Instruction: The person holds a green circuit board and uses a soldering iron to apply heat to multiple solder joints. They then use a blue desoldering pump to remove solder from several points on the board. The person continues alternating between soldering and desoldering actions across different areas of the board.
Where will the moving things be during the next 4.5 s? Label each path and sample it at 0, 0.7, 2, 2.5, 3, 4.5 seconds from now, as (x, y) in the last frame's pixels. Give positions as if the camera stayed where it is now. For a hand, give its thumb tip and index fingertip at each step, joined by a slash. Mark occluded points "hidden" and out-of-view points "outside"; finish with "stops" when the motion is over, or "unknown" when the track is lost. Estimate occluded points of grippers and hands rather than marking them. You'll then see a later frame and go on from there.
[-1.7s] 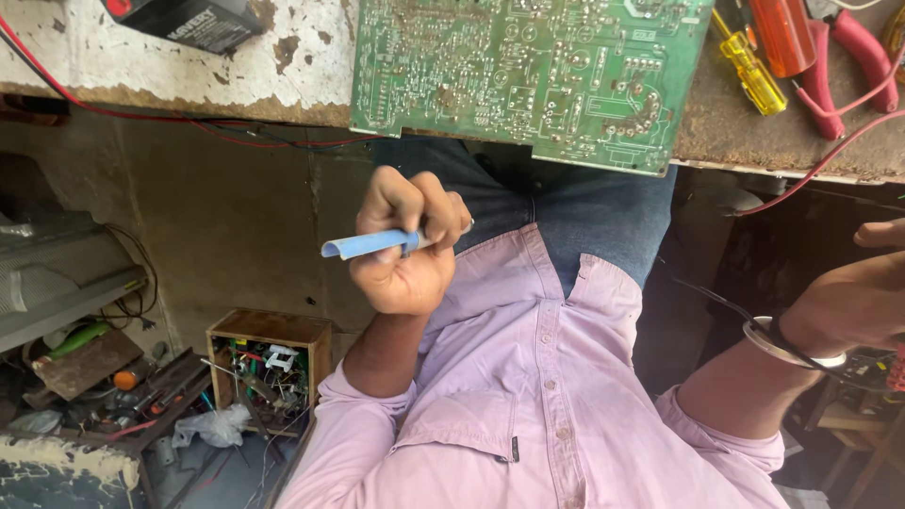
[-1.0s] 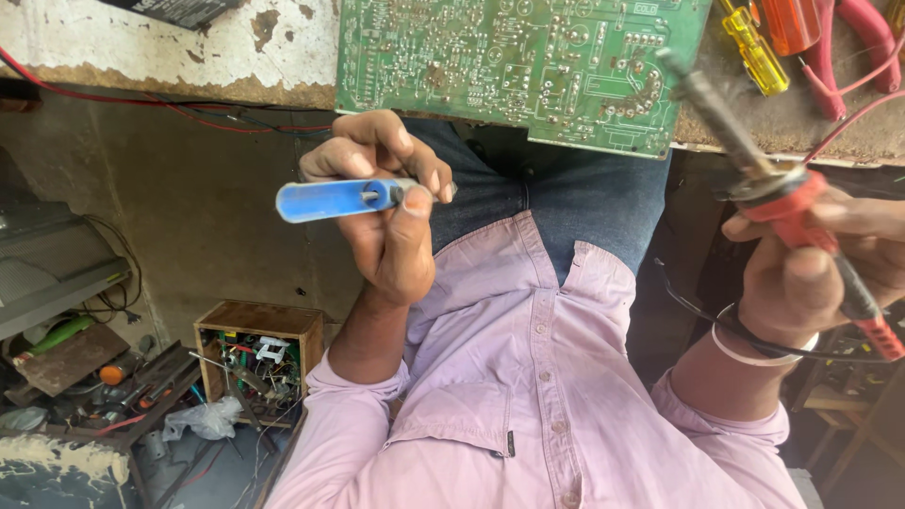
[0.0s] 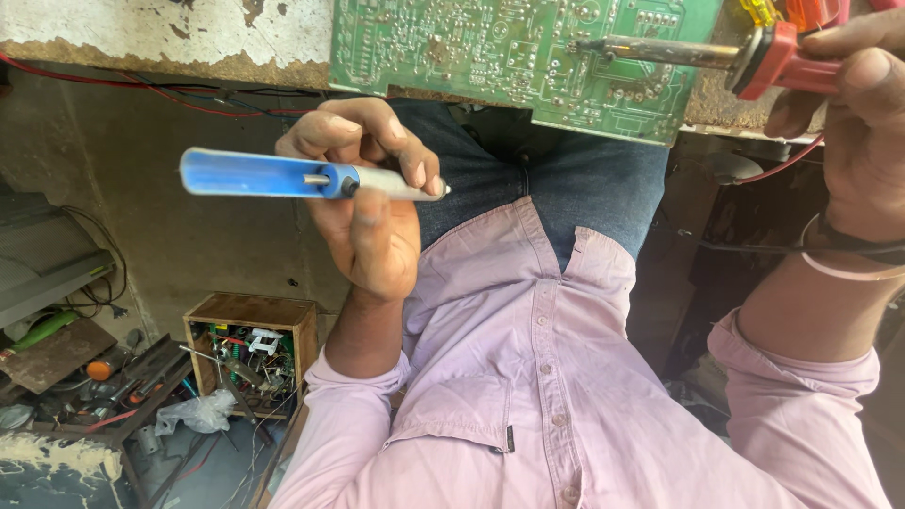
blue desoldering pump: (325, 180) (545, 13) (365, 62) (368, 74) (379, 68) outside
red-handled soldering iron: (764, 61) (755, 52) (764, 83) (767, 85) (765, 85) (753, 77)
left hand: (368, 195)/(350, 128) outside/(546, 10) (233, 111)/(421, 109) (234, 121)/(420, 114) (382, 72)/(379, 11) (525, 0)/(538, 18)
right hand: (866, 80)/(821, 81) (846, 74)/(813, 70) (856, 115)/(816, 106) (858, 112)/(822, 111) (855, 119)/(824, 111) (832, 106)/(808, 95)

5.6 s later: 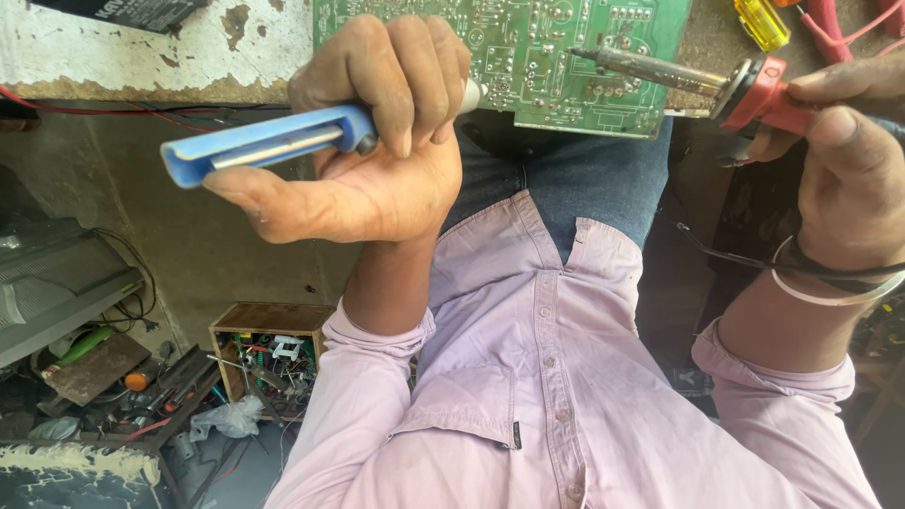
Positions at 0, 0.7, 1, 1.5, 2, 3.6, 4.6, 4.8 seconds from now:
blue desoldering pump: (332, 130) (319, 113) (343, 68) (382, 36) (453, 63) (537, 35) (385, 88) (353, 73)
red-handled soldering iron: (749, 95) (728, 125) (719, 125) (717, 135) (751, 96) (717, 119) (741, 132) (742, 129)
left hand: (195, 209)/(390, 140) (299, 111)/(353, 91) (319, 73)/(386, 56) (414, 26)/outside (396, 29)/(446, 34) outside/(531, 14) (294, 122)/(435, 118) (324, 68)/(401, 75)
right hand: (834, 132)/(809, 112) (766, 175)/(780, 140) (749, 181)/(764, 144) (732, 194)/(754, 159) (815, 142)/(805, 116) (752, 174)/(763, 142) (763, 184)/(771, 148) (761, 186)/(771, 151)

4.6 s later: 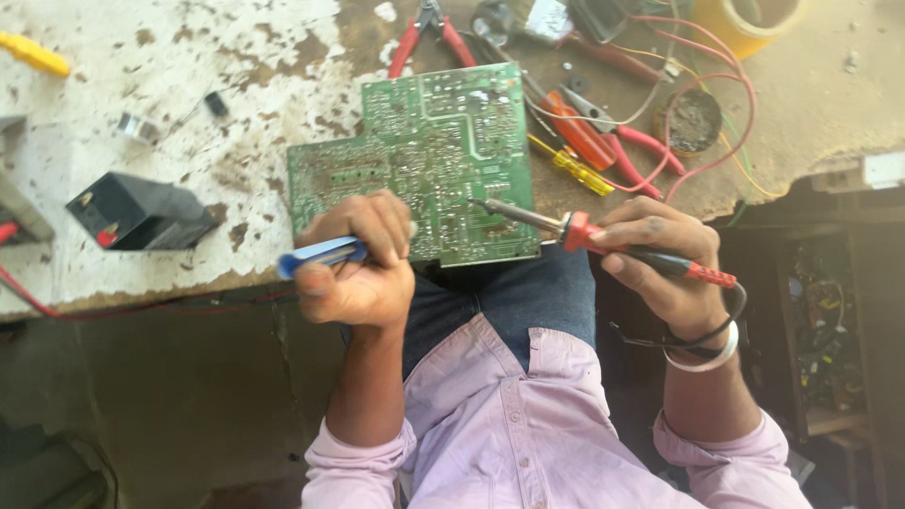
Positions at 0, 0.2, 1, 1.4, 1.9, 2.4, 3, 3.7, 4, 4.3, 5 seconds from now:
blue desoldering pump: (342, 252) (322, 247) (340, 188) (315, 226) (383, 255) (338, 262) (276, 271) (266, 196) (295, 181) (307, 179) (288, 194)
red-handled soldering iron: (577, 232) (577, 230) (582, 220) (573, 205) (583, 200) (557, 193) (511, 237) (522, 202) (510, 242) (508, 254) (543, 242)
green circuit board: (421, 170) (421, 170) (421, 170) (421, 170) (431, 247) (434, 236) (438, 220) stops
left hand: (290, 281)/(378, 262) (304, 249)/(352, 242) (366, 202)/(340, 169) (358, 212)/(340, 210) (409, 258)/(383, 245) unknown
right hand: (603, 259)/(597, 238) (603, 261)/(598, 239) (609, 246)/(622, 221) (612, 234)/(616, 212) (618, 235)/(610, 212) (597, 231)/(587, 211) (550, 247)/(534, 228) (552, 204)/(553, 188) (531, 256)/(545, 234) (525, 275)/(539, 247) (566, 266)/(577, 245)

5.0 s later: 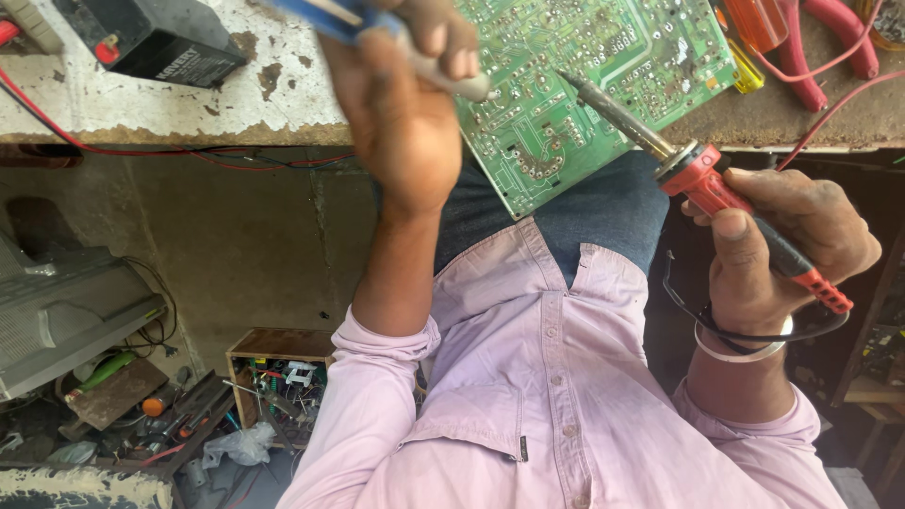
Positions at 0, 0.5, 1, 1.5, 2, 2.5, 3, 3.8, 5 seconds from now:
blue desoldering pump: (371, 24) (301, 165) (283, 131) (317, 121) (333, 119) (418, 105) (452, 101) hidden (287, 172)
red-handled soldering iron: (690, 170) (666, 173) (667, 183) (628, 182) (635, 184) (633, 182) (633, 185) (660, 177) (666, 176)
left hand: (358, 53)/(394, 11) (183, 271)/(362, 181) (270, 148)/(350, 161) (255, 131)/(329, 120) (266, 124)/(341, 133) (377, 98)/(383, 95) (404, 86)/(424, 73) (460, 98)/(476, 86) (148, 263)/(339, 205)
right hand: (720, 212)/(734, 183) (693, 220)/(719, 189) (696, 234)/(726, 191) (658, 232)/(683, 189) (661, 233)/(687, 188) (660, 232)/(687, 186) (662, 233)/(688, 188) (693, 227)/(715, 183) (698, 223)/(722, 186)

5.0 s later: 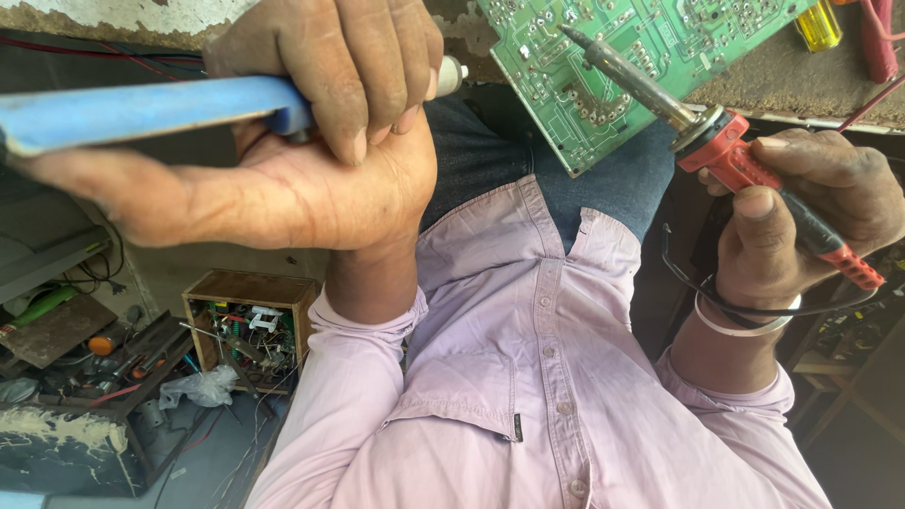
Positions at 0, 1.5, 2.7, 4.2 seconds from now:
blue desoldering pump: (262, 99) (413, 41) (479, 22) (427, 26)
red-handled soldering iron: (711, 141) (682, 154) (758, 138) (693, 155)
left hand: (62, 216)/(332, 151) (347, 7)/outside outside/(449, 7) (367, 7)/outside
right hand: (745, 200)/(771, 159) (714, 207)/(743, 165) (798, 198)/(812, 153) (731, 206)/(756, 167)

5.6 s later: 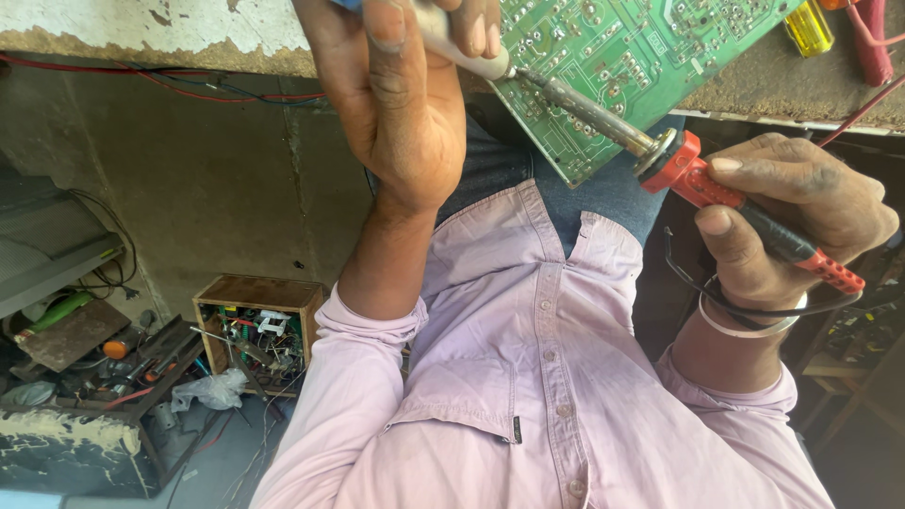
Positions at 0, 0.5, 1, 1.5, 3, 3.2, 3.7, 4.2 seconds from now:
blue desoldering pump: (438, 31) (306, 55) hidden hidden (384, 190) (385, 146) (361, 124) (354, 91)
red-handled soldering iron: (669, 161) (739, 151) (771, 161) (792, 156) hidden (898, 193) (744, 147) (712, 133)
left hand: (398, 26)/outside (348, 122)/(386, 67) outside/(534, 422) (614, 354)/(613, 279) (268, 248)/(406, 208) (343, 148)/(414, 174) (323, 126)/(364, 99) (393, 119)/(339, 53)
right hand: (702, 215)/(732, 167) (782, 217)/(800, 163) (807, 220)/(814, 177) (847, 214)/(835, 171) unknown

